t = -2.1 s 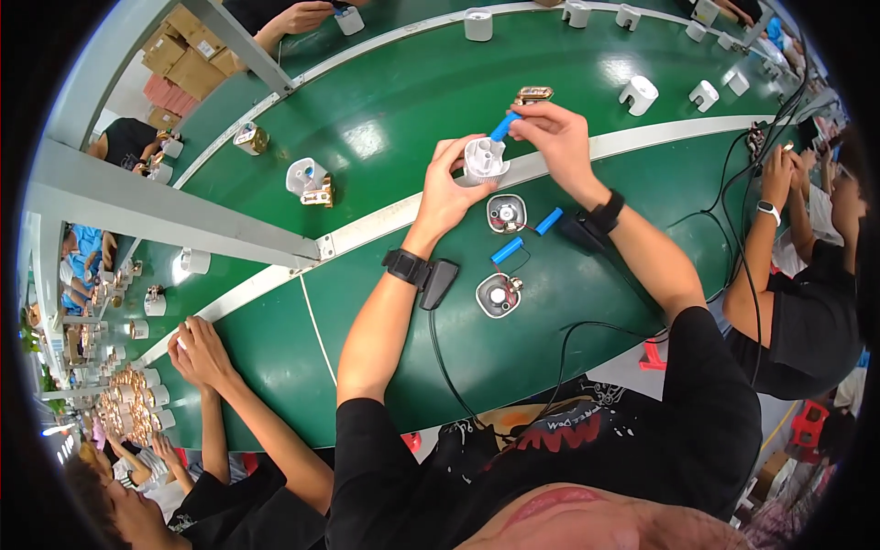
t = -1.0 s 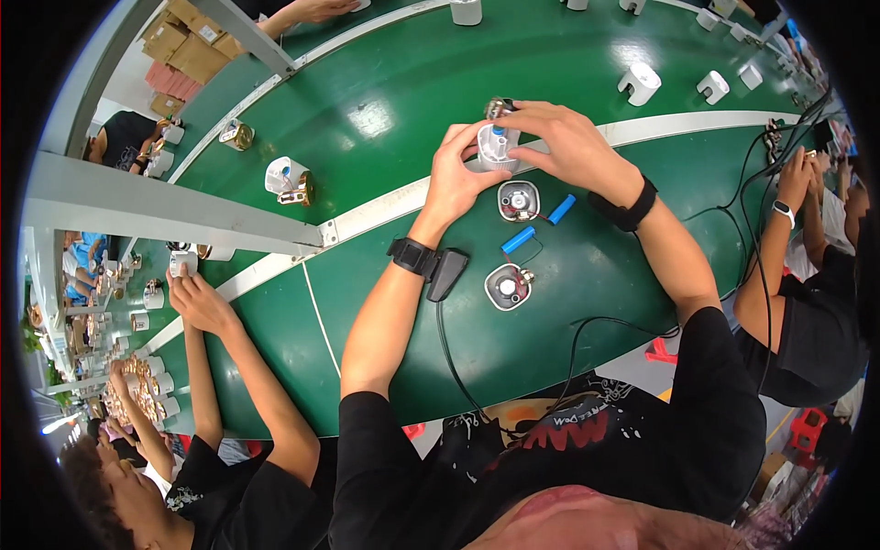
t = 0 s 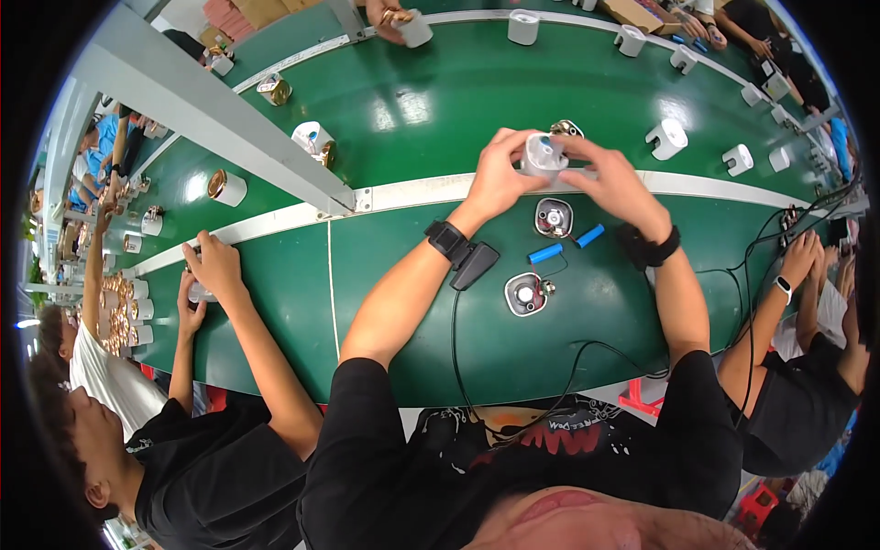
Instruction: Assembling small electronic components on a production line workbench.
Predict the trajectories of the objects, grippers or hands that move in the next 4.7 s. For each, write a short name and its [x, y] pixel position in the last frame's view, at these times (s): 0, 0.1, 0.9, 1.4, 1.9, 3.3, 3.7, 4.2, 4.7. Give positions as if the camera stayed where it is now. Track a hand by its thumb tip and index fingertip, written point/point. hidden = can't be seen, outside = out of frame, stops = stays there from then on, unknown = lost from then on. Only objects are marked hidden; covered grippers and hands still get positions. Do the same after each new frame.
white plastic housing: [543, 155] [535, 142] [404, 115] [345, 139] [375, 122] stops
white plastic housing: [667, 137] [667, 137] [667, 137] [667, 137] [596, 129] [548, 166] [552, 170] [550, 176] [546, 161]
gold speaker module with wired blue battery: [565, 133] [572, 139] [394, 97] [330, 118] [362, 103] stops
gold speaker module with wired blue battery: [554, 217] [554, 217] [683, 86] [689, 122] [621, 151] [621, 133] [621, 147] [614, 146] [547, 125]
left hand: [551, 179]/[542, 132] [537, 166]/[523, 124] [414, 123]/[365, 106] [412, 116]/[370, 108] [530, 147]/[507, 100] [556, 194]/[558, 132] [558, 196]/[560, 136] [560, 200]/[560, 138] [558, 191]/[548, 143]
right hand: [566, 171]/[562, 140] [604, 150]/[600, 124] [691, 126]/[688, 124] [673, 120]/[680, 120] [627, 119]/[603, 115] [573, 145]/[571, 131] [570, 148]/[569, 137] [566, 158]/[569, 146] [561, 178]/[558, 145]

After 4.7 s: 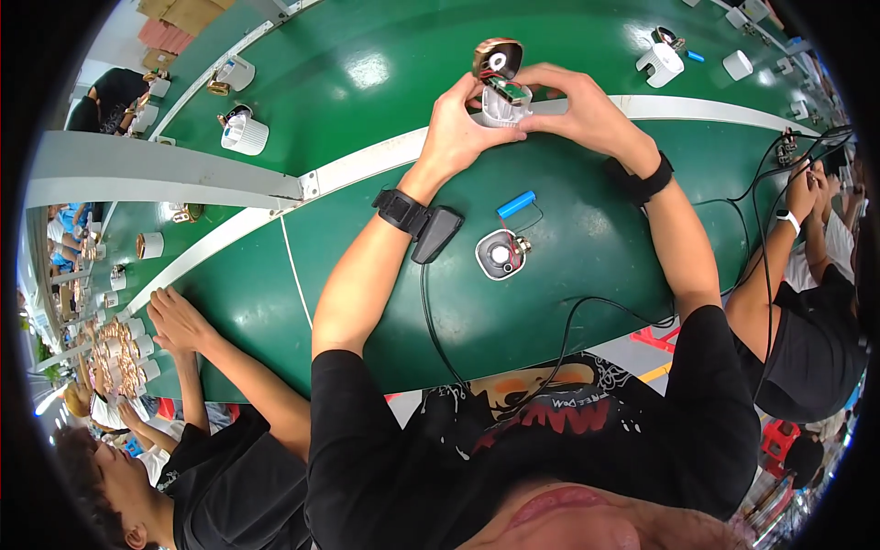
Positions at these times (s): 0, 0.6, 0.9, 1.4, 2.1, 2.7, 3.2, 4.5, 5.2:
white plastic housing: [505, 104] [429, 76] [352, 82] [322, 101] stops
white plastic housing: [660, 63] [660, 63] [660, 63] [614, 53] [479, 81] [433, 102] [477, 94] [468, 95] [372, 66]
gold speaker module with wired blue battery: [498, 63] [459, 80] [389, 49] [352, 74] stops
gold speaker module with wired blue battery: [665, 37] [665, 37] [665, 37] [665, 37] [665, 37] [613, 39] [599, 23] [463, 58] [314, 67]
gold speaker module with wired blue battery: [500, 254] [500, 254] [500, 254] [500, 254] [500, 254] [500, 254] [500, 254] [500, 254] [518, 145]
left hand: [525, 136]/[504, 83] [456, 96]/[427, 59] [380, 89]/[344, 63] [465, 106]/[417, 28] [476, 106]/[441, 73] [489, 115]/[462, 75] [493, 127]/[482, 74] [470, 118]/[457, 78] [477, 113]/[460, 74]
right hand: [525, 121]/[515, 83] [634, 59]/[625, 29] [668, 67]/[665, 40] [581, 69]/[583, 49] [668, 67]/[672, 50] [616, 60]/[621, 60] [531, 54]/[523, 41] [530, 130]/[511, 97] [555, 160]/[550, 140]

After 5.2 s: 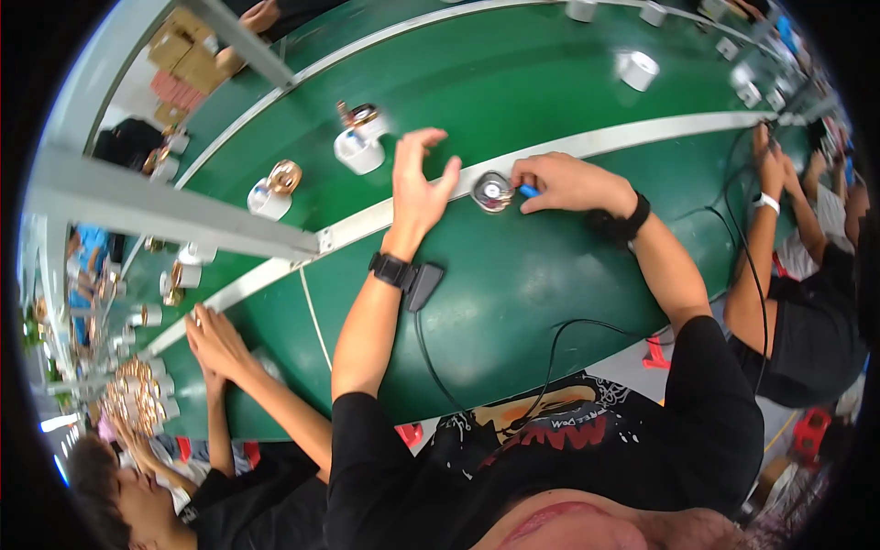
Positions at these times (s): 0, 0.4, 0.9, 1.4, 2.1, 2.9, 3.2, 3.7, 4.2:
white plastic housing: [637, 70] [633, 70] [524, 100] [416, 158] [406, 161] [424, 161] [431, 153] [429, 161] [419, 165]
gold speaker module with wired blue battery: [494, 191] [491, 204] [487, 208] [487, 208] [510, 121] [516, 132] [521, 128] [514, 130] [495, 142]
left hand: [454, 167]/[434, 134] [498, 215]/[503, 190] [470, 167]/[448, 130] [456, 163]/[420, 131] [451, 156]/[413, 131] [468, 166]/[427, 124] [467, 164]/[432, 120] [475, 170]/[441, 127] [474, 169]/[439, 129]
right hand: [530, 199]/[523, 181] [628, 84]/[642, 67] [542, 100]/[534, 97] [530, 212]/[537, 197] [534, 125]/[514, 124] [483, 139]/[477, 121] [488, 139]/[485, 121] [493, 144]/[481, 128] [492, 170]/[478, 146]

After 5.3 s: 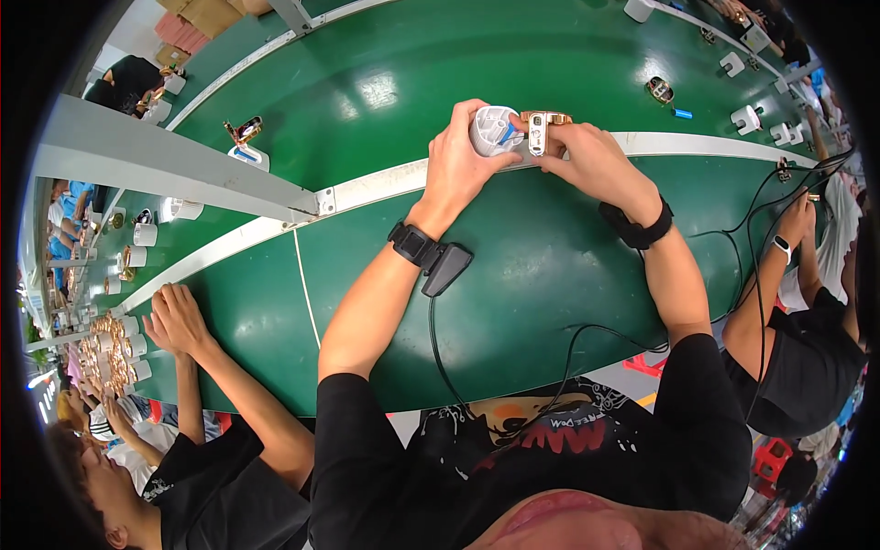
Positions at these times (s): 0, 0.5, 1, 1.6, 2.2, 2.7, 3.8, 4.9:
white plastic housing: [495, 131] [492, 120] [516, 122] [527, 119] [522, 121] [524, 118] [521, 120] [394, 98]
gold speaker module with wired blue battery: [542, 131] [529, 131] [544, 114] [544, 114] [544, 114] [544, 114] [538, 119] [404, 76]
gold speaker module with wired blue battery: [660, 91] [660, 91] [660, 91] [660, 91] [660, 91] [660, 91] [660, 91] [694, 99]
left hand: [514, 156]/[482, 107] [488, 132]/[465, 97] [472, 127]/[463, 93] [479, 143]/[454, 115] [482, 147]/[458, 110] [484, 151]/[471, 102] [495, 161]/[502, 119] [393, 113]/[337, 88]
right hand: [538, 161]/[541, 147] [545, 175]/[528, 151] [622, 394]/[609, 387] [777, 294]/[774, 298] [661, 176]/[612, 182] [612, 183]/[602, 231] [531, 116]/[527, 105] [698, 104]/[686, 94]

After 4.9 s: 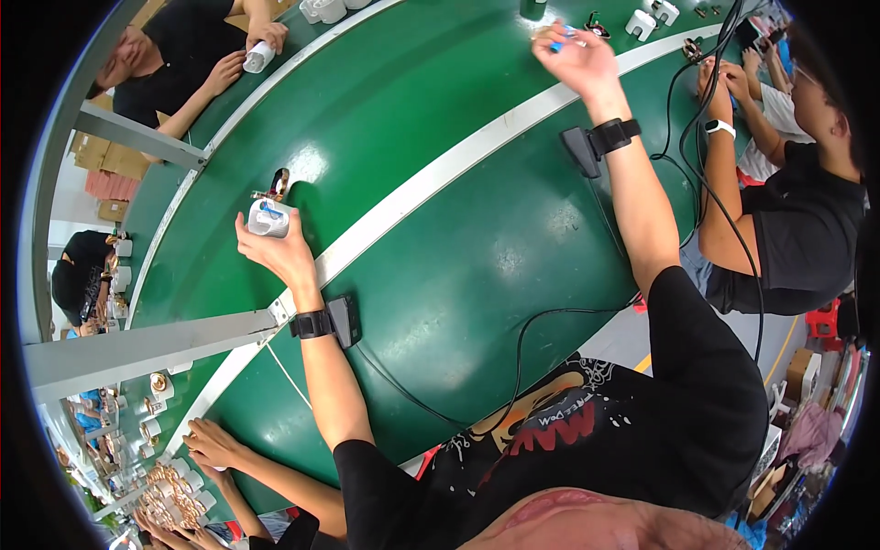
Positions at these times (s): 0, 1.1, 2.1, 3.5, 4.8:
white plastic housing: [270, 219] [209, 306] stops
white plastic housing: [641, 25] [383, 185] [403, 197] [375, 199] [245, 240]
gold speaker module with wired blue battery: [276, 186] [208, 280] stops
gold speaker module with wired blue battery: [554, 39] [397, 169] [428, 154] [401, 169] [246, 216]
gold speaker module with wired blue battery: hidden [455, 48] [455, 48] [455, 48] [574, 12]
left hand: [294, 211]/[240, 215] [407, 200]/[351, 171] [419, 221]/[389, 179] [404, 214]/[378, 173] [270, 215]/[223, 236]
right hand: [567, 38]/[550, 36] [408, 156]/[378, 173] [400, 171]/[385, 162] [407, 202]/[386, 181] [596, 19]/[586, 3]

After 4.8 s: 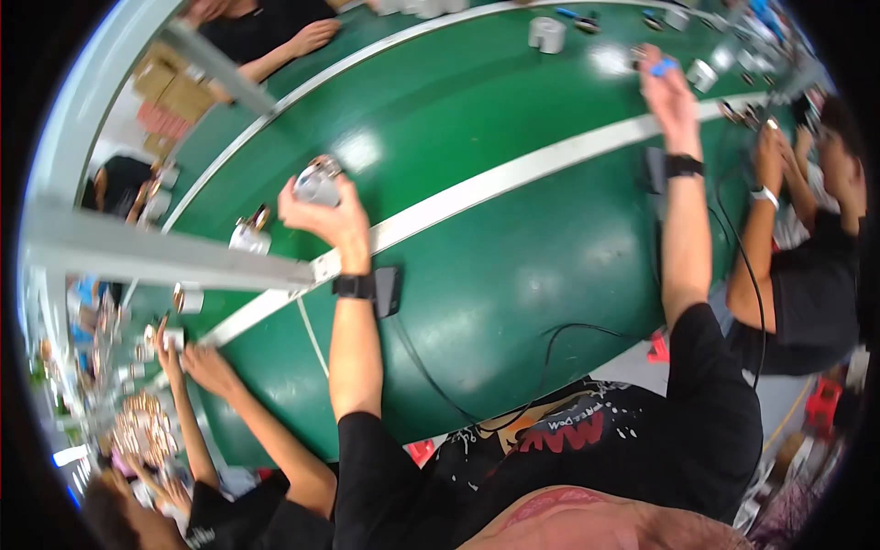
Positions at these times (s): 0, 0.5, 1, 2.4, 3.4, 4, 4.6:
white plastic housing: [318, 187] [280, 210] [266, 235] stops
white plastic housing: hidden [652, 84] [519, 108] [449, 194] [457, 196] [464, 195] [338, 184]
gold speaker module with wired blue battery: [323, 166] [291, 196] [267, 219] stops
gold speaker module with wired blue battery: [649, 60] [602, 89] [536, 134] [478, 127] [477, 147] [495, 151] [317, 165]
left hand: [339, 177]/[288, 183] [346, 182]/[302, 178] [445, 183]/[398, 148] [477, 213]/[454, 164] [475, 218]/[469, 167] [474, 219]/[467, 169] [346, 182]/[309, 174]
right hand: [667, 71]/[661, 55] [650, 85]/[672, 81] [543, 95]/[528, 99] [472, 169]/[470, 153] [491, 182]/[474, 176] [498, 185]/[472, 180] [611, 92]/[611, 77]

